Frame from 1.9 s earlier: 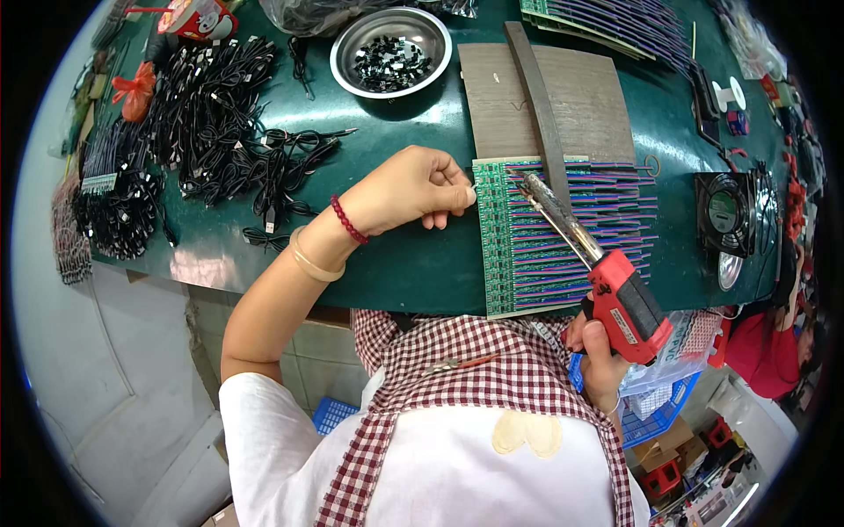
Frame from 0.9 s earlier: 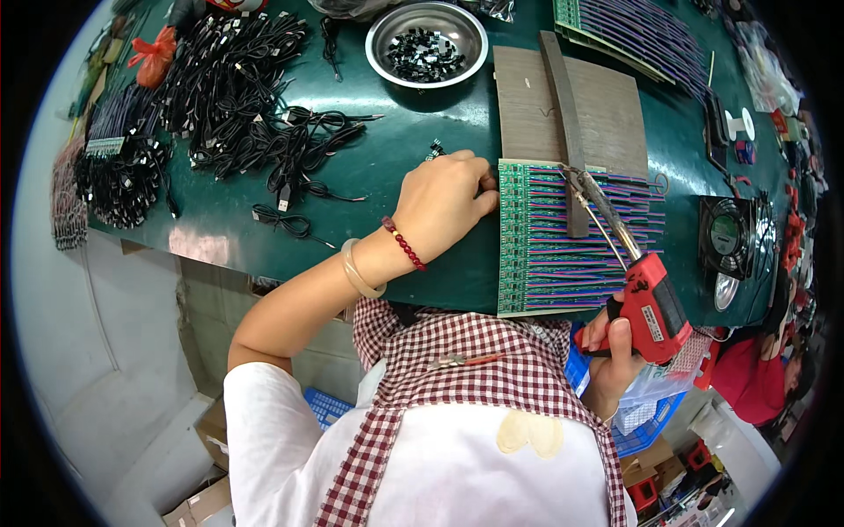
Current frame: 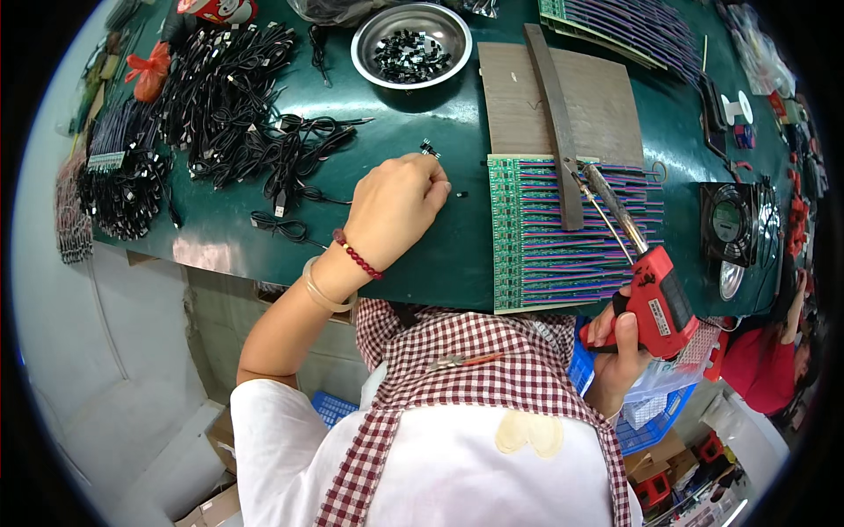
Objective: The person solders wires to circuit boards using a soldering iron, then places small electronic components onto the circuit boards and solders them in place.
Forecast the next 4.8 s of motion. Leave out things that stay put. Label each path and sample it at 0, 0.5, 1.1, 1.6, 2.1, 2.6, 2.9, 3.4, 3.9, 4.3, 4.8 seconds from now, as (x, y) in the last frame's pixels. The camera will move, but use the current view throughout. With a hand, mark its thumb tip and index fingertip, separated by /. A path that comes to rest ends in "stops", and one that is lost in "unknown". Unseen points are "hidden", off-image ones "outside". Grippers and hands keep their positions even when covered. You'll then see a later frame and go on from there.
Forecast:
red soldering gun: (650, 266) (648, 267) (572, 211) (625, 243) (600, 268) (585, 261) (581, 260) (587, 268) (597, 269) (603, 270) (623, 270)
small black electronic component: (437, 154) (432, 153) (531, 291) (480, 179) (483, 169) stops
left hand: (439, 185)/(431, 185) (437, 190)/(437, 177) (525, 293)/(523, 286) (475, 183)/(468, 191) (482, 178)/(469, 183) stops
right hand: (626, 313)/(627, 284) (625, 316)/(625, 286) (534, 297)/(555, 260) (593, 302)/(598, 283) (578, 319)/(587, 294) (561, 320)/(569, 304) (559, 318)/(569, 302) (560, 327)/(569, 308) (568, 325)/(578, 302) (579, 323)/(591, 294) (594, 323)/(606, 290)

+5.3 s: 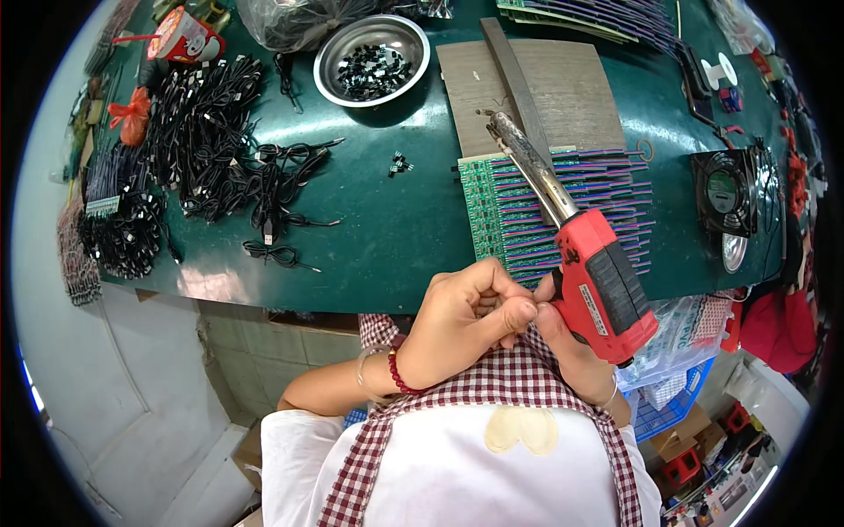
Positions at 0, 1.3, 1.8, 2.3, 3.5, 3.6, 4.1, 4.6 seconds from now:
red soldering gun: (583, 231) (583, 267) (570, 269) (569, 278) (612, 274) (614, 273) (634, 251) (609, 232)
small black electronic component: (535, 302) (460, 187) stops
left hand: (529, 305)/(518, 304) (459, 194)/(449, 201) (461, 194)/(448, 200) (461, 195)/(450, 200) (422, 180)/(410, 167) (410, 172)/(398, 161) (422, 194)/(427, 185) (491, 271)/(492, 265)
right hand: (535, 312)/(547, 286) (572, 321)/(570, 306) (550, 327)/(557, 309) (547, 334)/(556, 319) (585, 327)/(591, 294) (590, 325)/(597, 289) (602, 312)/(603, 273) (557, 307)/(578, 262)

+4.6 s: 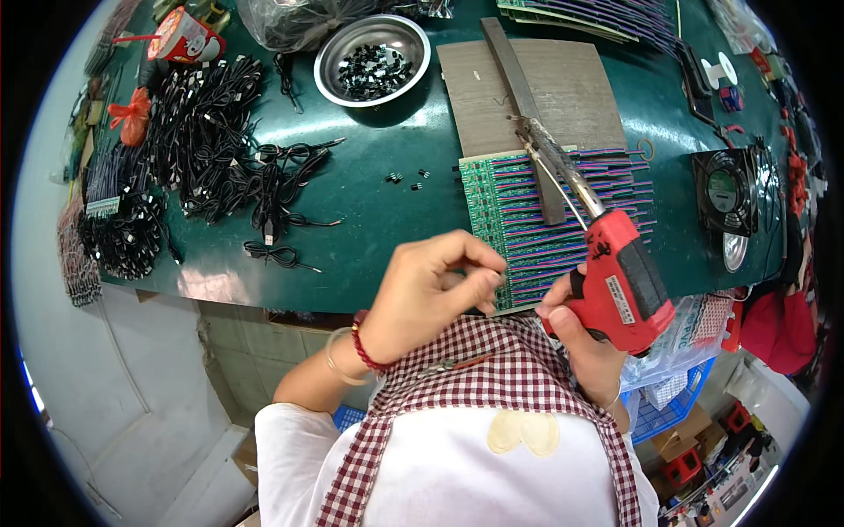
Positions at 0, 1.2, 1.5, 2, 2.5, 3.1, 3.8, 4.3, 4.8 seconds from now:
red soldering gun: (611, 231) (587, 278) (575, 282) (570, 290) (576, 287) (604, 283) (637, 260) (561, 253) (607, 260)
small black electronic component: (502, 275) (464, 203) stops
small black electronic component: hidden hidden hidden hidden hidden hidden (462, 231) (523, 322) (467, 226)
left hand: (491, 272)/(492, 265) (460, 208)/(455, 214) stops
right hand: (559, 307)/(579, 261) (570, 332)/(570, 322) (556, 337)/(560, 318) (550, 340)/(559, 322) (556, 339)/(562, 322) (573, 334)/(578, 320) (596, 320)/(602, 281) (526, 328)/(540, 293) (579, 327)/(574, 305)

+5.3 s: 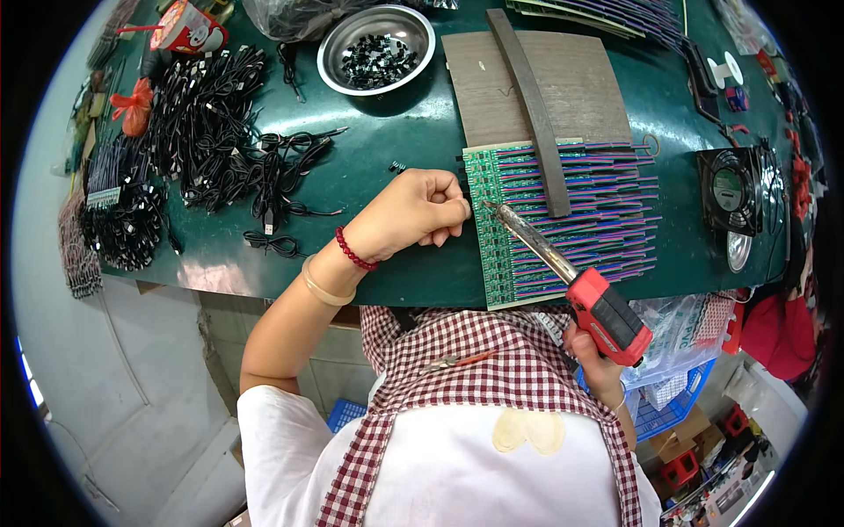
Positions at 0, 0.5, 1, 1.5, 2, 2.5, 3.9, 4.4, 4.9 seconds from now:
red soldering gun: (585, 287) (577, 286) (592, 291) (598, 292) (632, 285) (576, 246) (578, 300) (573, 307) (581, 304)
small black electronic component: hidden hidden hidden hidden hidden (534, 309) hidden (473, 217) (474, 217)
left hand: (468, 207)/(458, 218) (468, 207)/(460, 217) (468, 206)/(460, 216) (464, 211)/(453, 216) (427, 181)/(413, 181) (532, 307)/(523, 306) unknown
right hand: (567, 338)/(569, 326) (557, 336)/(565, 319) (565, 339)/(571, 329) (573, 339)/(578, 321) (603, 335)/(608, 293) (533, 324)/(543, 298) (554, 346)/(566, 325) stops

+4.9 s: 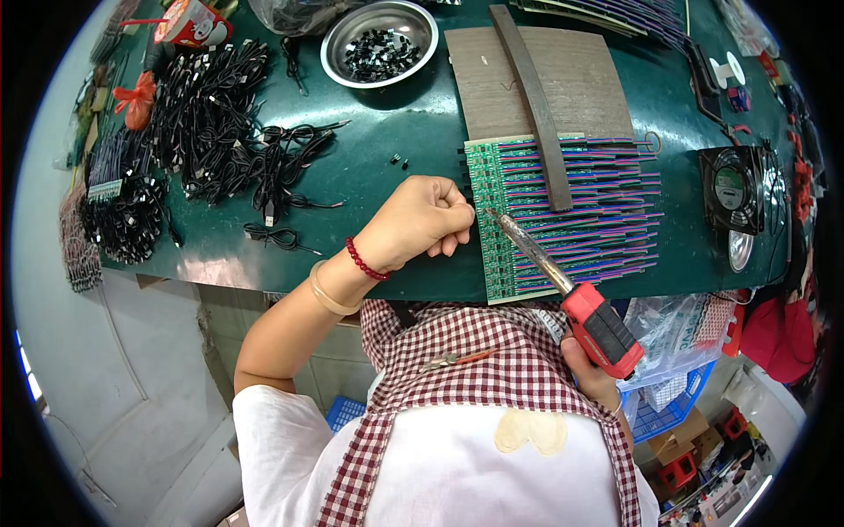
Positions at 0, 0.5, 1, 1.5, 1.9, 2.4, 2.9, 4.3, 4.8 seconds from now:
red soldering gun: (582, 300) (601, 297) (634, 281) (577, 228) (569, 242) (607, 245) (590, 300) (576, 309) (586, 311)
small black electronic component: (394, 159) (394, 159) (456, 217) (531, 295) (528, 300) (478, 240) (475, 225) stops
left hand: (473, 212)/(462, 219) (474, 215)/(463, 221) (420, 171)/(411, 167) (525, 297)/(513, 294) (522, 304)/(512, 299) (473, 245)/(467, 250) (472, 226)/(462, 234) stops
right hand: (558, 348)/(568, 327) (572, 343)/(581, 330) (593, 329)/(607, 289) (530, 303)/(553, 270) (527, 311)/(550, 271) (560, 311)/(566, 297) (568, 347)/(572, 336) (554, 349)/(570, 327) (557, 355)/(572, 333)

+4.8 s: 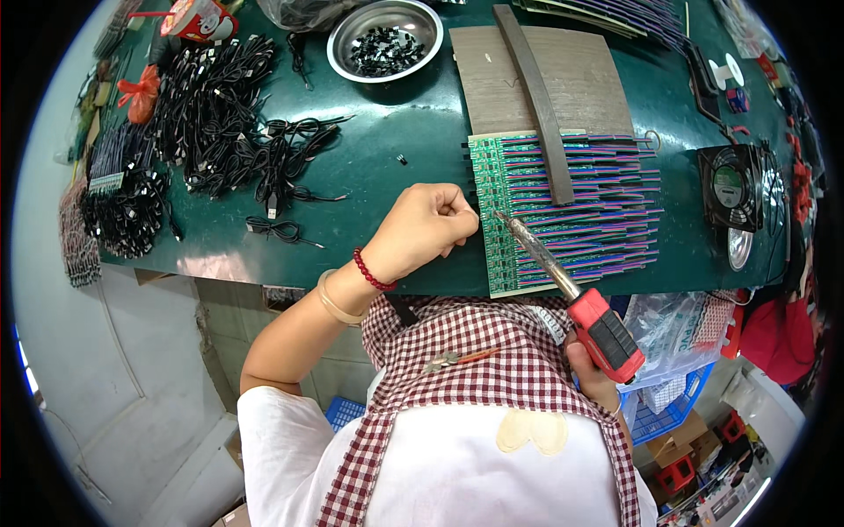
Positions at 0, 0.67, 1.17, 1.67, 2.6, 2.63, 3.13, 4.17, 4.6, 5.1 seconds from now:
red soldering gun: (587, 307) (590, 306) (586, 307) (591, 307) (612, 248) (609, 249) (584, 260) (586, 309) (583, 309) (577, 314)
small black electronic component: (402, 159) (402, 159) (402, 159) (402, 159) (537, 323) (538, 322) (530, 319) (479, 232) stops
right hand: (558, 351)/(573, 329) (565, 349)/(576, 331) (561, 350)/(571, 331) (562, 350)/(571, 334) (550, 322)/(567, 284) (548, 323)/(558, 298) (528, 327)/(545, 301) (566, 352)/(567, 345) (563, 352)/(565, 349) (555, 354)/(568, 339)

